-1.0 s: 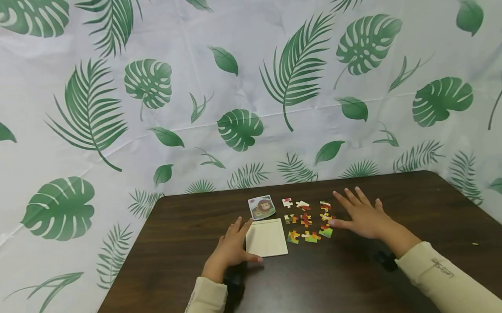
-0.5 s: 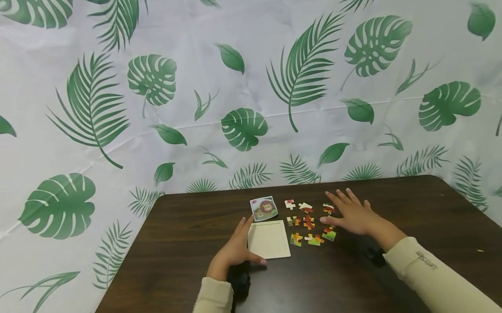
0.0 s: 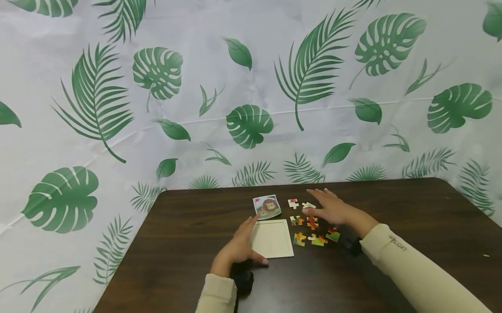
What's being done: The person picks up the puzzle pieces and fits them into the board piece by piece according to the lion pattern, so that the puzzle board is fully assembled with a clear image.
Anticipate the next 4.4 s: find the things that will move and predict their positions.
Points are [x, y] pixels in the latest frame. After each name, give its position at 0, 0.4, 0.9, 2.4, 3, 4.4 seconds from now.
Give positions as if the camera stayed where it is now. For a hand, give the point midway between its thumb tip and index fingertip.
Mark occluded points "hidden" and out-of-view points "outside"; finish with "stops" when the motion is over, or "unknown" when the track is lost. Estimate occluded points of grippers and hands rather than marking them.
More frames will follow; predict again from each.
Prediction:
white puzzle piece with pink mark: [293, 203] [293, 203] [293, 203] [290, 202] [276, 208] [258, 228]
right hand: [308, 199] [301, 197] [295, 199] [293, 200] [279, 205] [262, 223]

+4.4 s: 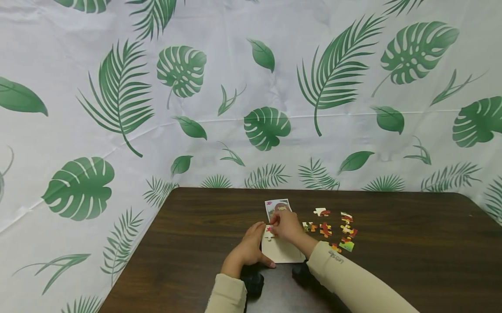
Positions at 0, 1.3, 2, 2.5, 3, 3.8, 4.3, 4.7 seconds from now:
right hand: [275, 227] [273, 227] [309, 202] [322, 206] stops

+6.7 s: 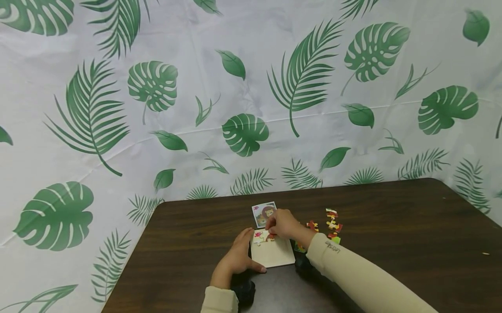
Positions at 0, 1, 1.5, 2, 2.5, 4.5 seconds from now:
right hand: [270, 230] [270, 232] [270, 233] [271, 232] [270, 232] [334, 212]

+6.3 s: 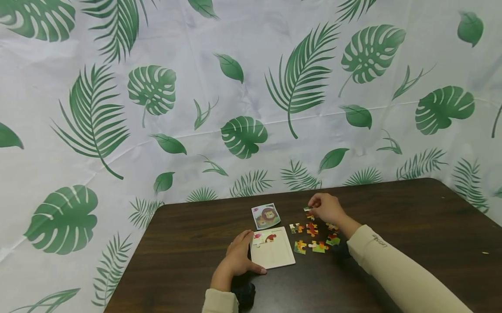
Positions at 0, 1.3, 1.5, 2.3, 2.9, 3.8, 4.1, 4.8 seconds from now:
white, red and yellow corner puzzle piece: [310, 212] [279, 233] stops
right hand: [313, 208] [281, 227] [280, 229] [280, 231] [281, 231] [275, 238] [275, 237] [289, 222]

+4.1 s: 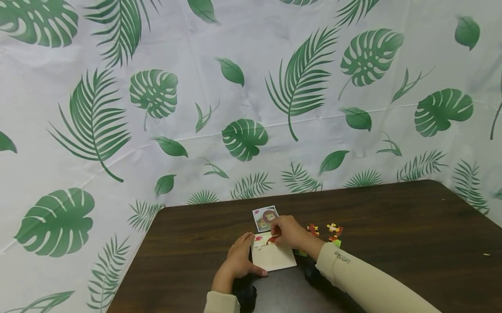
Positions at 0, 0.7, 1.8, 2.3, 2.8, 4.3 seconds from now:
green, white and orange edge puzzle piece: hidden [296, 231] [296, 231] [296, 231] [296, 232] [268, 246]
right hand: [276, 239] [290, 223] [298, 230] [298, 231] [300, 231] [271, 240]

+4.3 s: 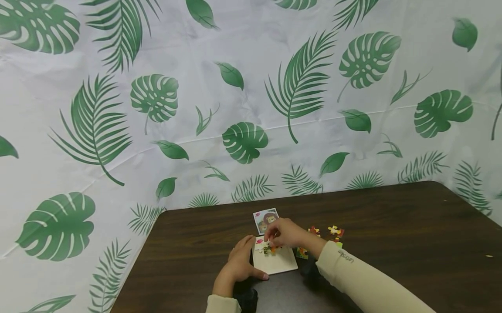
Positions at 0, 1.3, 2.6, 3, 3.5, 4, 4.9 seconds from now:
green, white and orange edge puzzle piece: [269, 249] [261, 254] stops
right hand: [271, 243] [266, 247] [266, 248] [265, 248] [290, 222] [311, 223] [315, 233]

